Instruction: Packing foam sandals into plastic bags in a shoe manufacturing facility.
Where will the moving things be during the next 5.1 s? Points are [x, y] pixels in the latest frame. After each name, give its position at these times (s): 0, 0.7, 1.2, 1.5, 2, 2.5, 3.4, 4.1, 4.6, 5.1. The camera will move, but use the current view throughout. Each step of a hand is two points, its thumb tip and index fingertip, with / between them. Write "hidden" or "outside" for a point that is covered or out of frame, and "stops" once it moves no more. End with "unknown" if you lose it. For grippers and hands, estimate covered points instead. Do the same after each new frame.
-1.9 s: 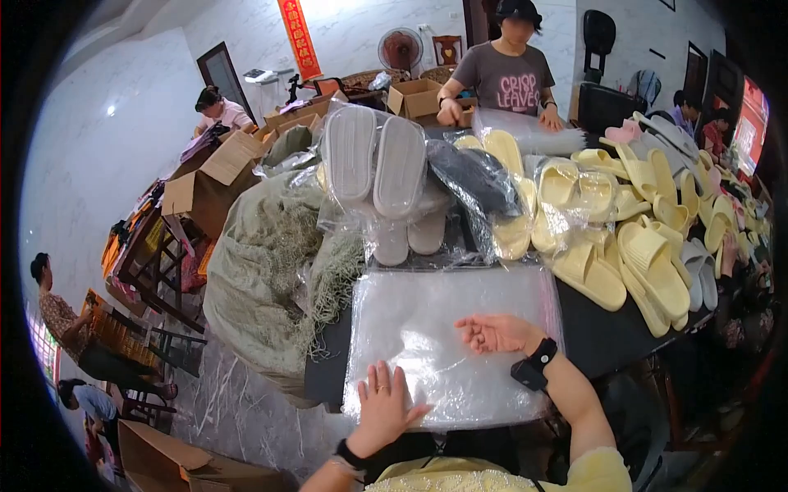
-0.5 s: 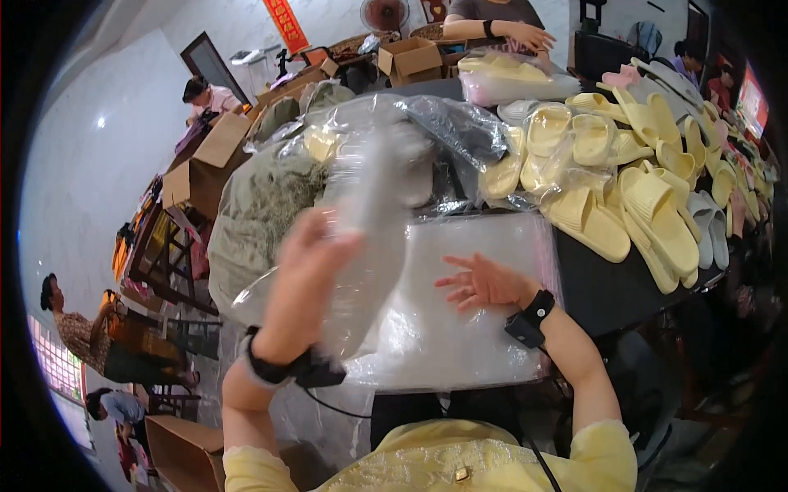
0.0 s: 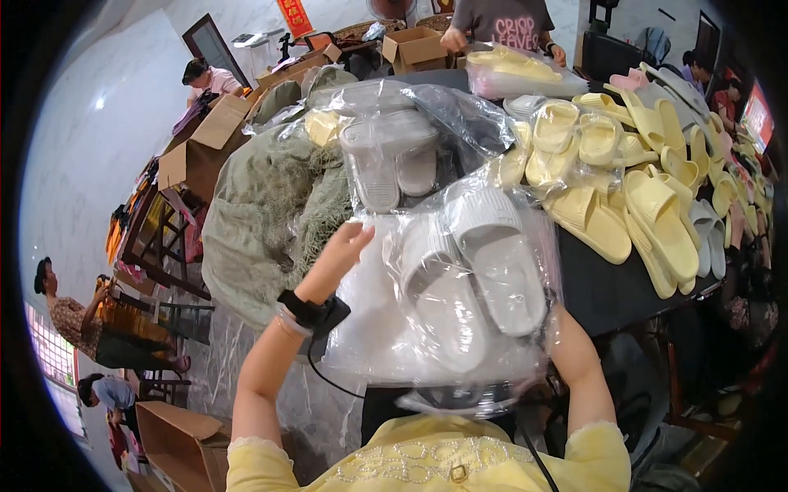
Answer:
pair of light gray foam sandals: [470, 273] [490, 279] [427, 278] [425, 281] [428, 269] [433, 277] [422, 287] stops
clear plastic bag: [470, 293] [502, 296] [444, 292] [445, 294] [446, 288] [448, 296] [446, 300] [448, 304] [450, 303] [443, 298]
left hand: [372, 229]/[365, 227] [385, 279]/[387, 286] [320, 339]/[320, 343] [332, 341]/[330, 343] [335, 328]/[335, 326] [342, 343]/[332, 335] [336, 354]/[332, 358] [363, 358]/[341, 331] [369, 356]/[346, 331] [369, 346]/[338, 317]
right hand: [494, 265]/[472, 269] [551, 310]/[530, 318] [500, 230]/[478, 241] [518, 229]/[496, 225] [505, 254]/[502, 234] [574, 237]/[558, 243] [542, 334]/[559, 304] [527, 360]/[513, 384] [541, 359]/[540, 373] [514, 318]/[511, 307]

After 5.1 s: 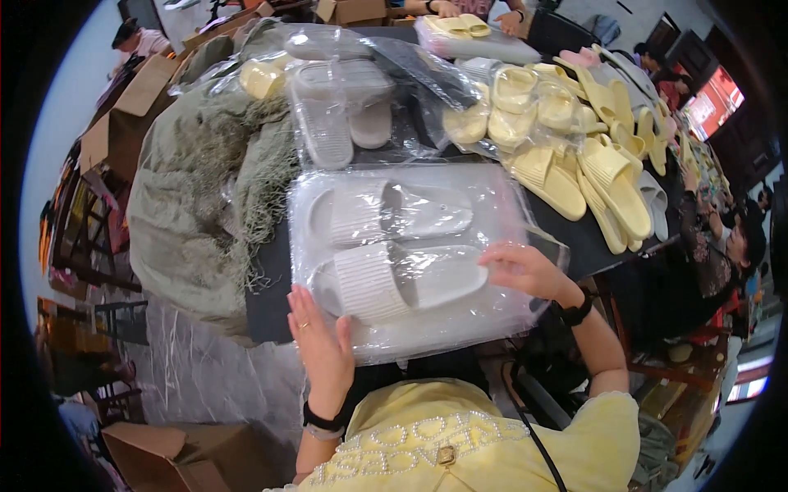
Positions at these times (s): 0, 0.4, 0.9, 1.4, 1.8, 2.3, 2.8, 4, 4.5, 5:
pair of light gray foam sandals: [394, 246] [389, 247] [465, 234] [624, 207] [381, 304] [393, 231] [511, 232] [620, 131] stops
pair of yellow foam sandals: [532, 108] [532, 108] [532, 108] [532, 108] [532, 108] [532, 108] [532, 108] [532, 108] [546, 106] [545, 169]
clear plastic bag: [532, 116] [532, 116] [532, 116] [532, 116] [532, 116] [532, 116] [532, 116] [532, 116] [547, 111] [550, 138]
left hand: [340, 321]/[301, 292] [363, 318]/[320, 288] [382, 317]/[329, 285] [387, 318]/[335, 283] [372, 320]/[348, 293] [399, 336]/[344, 292] [393, 336]/[336, 295] stops
right hand: [496, 275]/[489, 265] [407, 267]/[393, 236] [500, 234]/[485, 220] [645, 221]/[646, 208] [405, 295]/[387, 289] [425, 244]/[426, 236] [526, 239]/[527, 232] [510, 107]/[506, 114] [542, 76]/[538, 79] [641, 20]/[609, 7]

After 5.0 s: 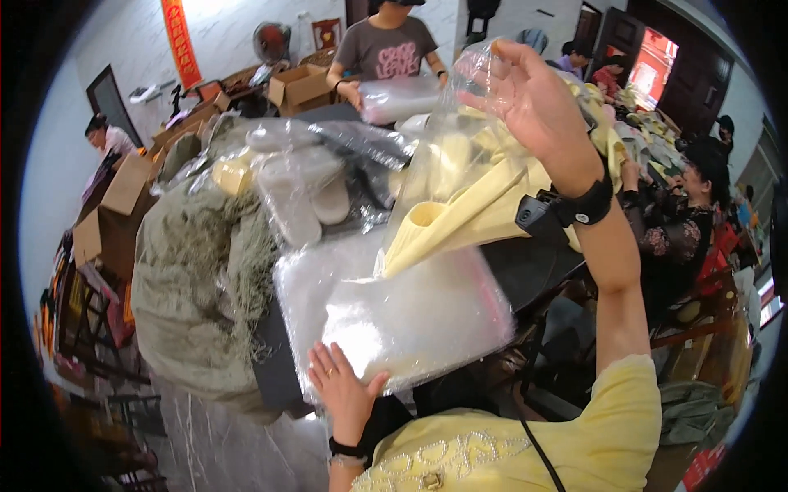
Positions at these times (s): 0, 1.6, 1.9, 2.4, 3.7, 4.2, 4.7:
pair of yellow foam sandals: [462, 203] [357, 301] [359, 300] [359, 300] [539, 230] [368, 298] [400, 274]
clear plastic bag: [456, 178] [398, 308] [398, 309] [385, 311] stops
left hand: [387, 374]/[330, 349] [316, 380]/[306, 368] [333, 371]/[301, 353] [353, 366]/[308, 350] [367, 368]/[320, 349] [357, 371]/[315, 352] [370, 362]/[328, 348]
right hand: [507, 44]/[482, 45] [463, 265]/[465, 266] [476, 304]/[469, 277] [440, 300]/[425, 284] [556, 237]/[557, 225] [410, 292]/[396, 280] [418, 275]/[411, 265]

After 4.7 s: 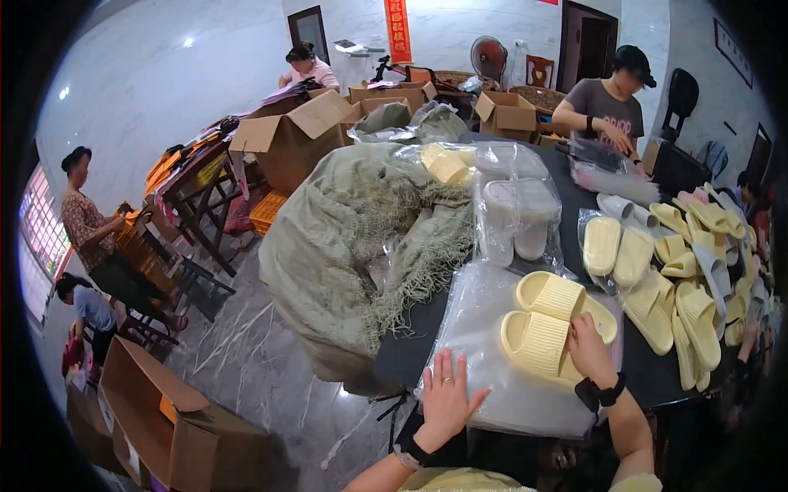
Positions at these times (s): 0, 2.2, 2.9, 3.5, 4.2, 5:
green woven sack: [363, 252] [385, 227] [389, 229] [417, 218] stops
bagged pair of gray sandals: hidden hidden [368, 267] [350, 256] [519, 126] [602, 222]
left hand: [486, 390]/[460, 358] [348, 254]/[347, 238] [268, 225]/[267, 224] [339, 245]/[334, 250] [464, 123]/[480, 133] [354, 271]/[348, 272]
right hand: [568, 339]/[567, 327] [423, 302]/[413, 303] unknown

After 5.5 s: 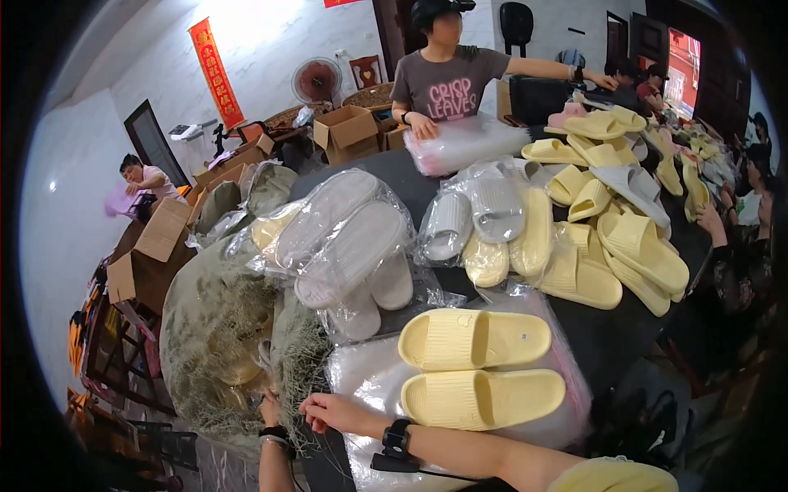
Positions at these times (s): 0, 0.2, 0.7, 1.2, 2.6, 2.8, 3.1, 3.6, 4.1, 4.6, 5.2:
bagged pair of yellow sandals: [250, 373] [231, 379] [238, 377] [241, 377] [241, 370] [237, 372] [239, 370] [238, 397] [212, 231] [417, 240] [417, 240]
left hand: [274, 389]/[274, 397] [256, 405]/[252, 407] [271, 418]/[257, 408] [273, 419]/[254, 405] [268, 421]/[260, 420] [267, 429]/[261, 428] [268, 425]/[263, 424] [224, 415]/[212, 406] [146, 314]/[145, 300] [414, 368]/[421, 338] [562, 389]/[574, 361]
right hand: [306, 407]/[302, 412] [295, 411]/[290, 416] [301, 408]/[295, 413] [300, 407]/[295, 413] [303, 402]/[298, 408] [300, 406]/[295, 412] [300, 404]/[296, 411] [300, 405]/[295, 411] [302, 403]/[297, 408] [310, 397]/[305, 392] [302, 401]/[298, 406]

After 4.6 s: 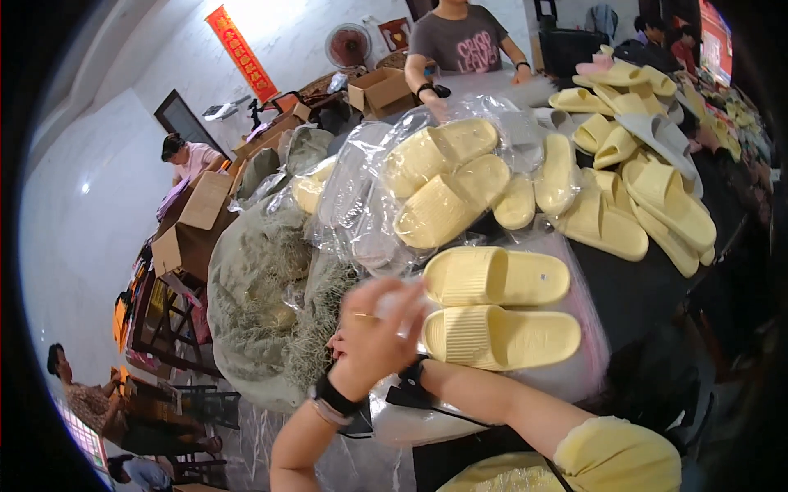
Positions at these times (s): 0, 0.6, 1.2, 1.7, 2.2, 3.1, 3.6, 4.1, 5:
bagged pair of gray sandals: hidden hidden hidden hidden hidden hidden hidden [277, 320] [206, 287]
left hand: [415, 305]/[417, 273] [574, 345]/[587, 316] [374, 401]/[357, 374] [438, 402]/[403, 376] [436, 405]/[397, 379] [441, 403]/[407, 377] [427, 424]/[405, 394] [303, 323]/[299, 328] [160, 330]/[174, 323]
right hand: [334, 344]/[330, 339] [327, 349]/[324, 354] [327, 332]/[322, 332] [506, 372]/[509, 347] [522, 389]/[518, 380] [383, 350]/[383, 341] [366, 351]/[366, 355] [366, 342]/[362, 348] [362, 338]/[360, 346]

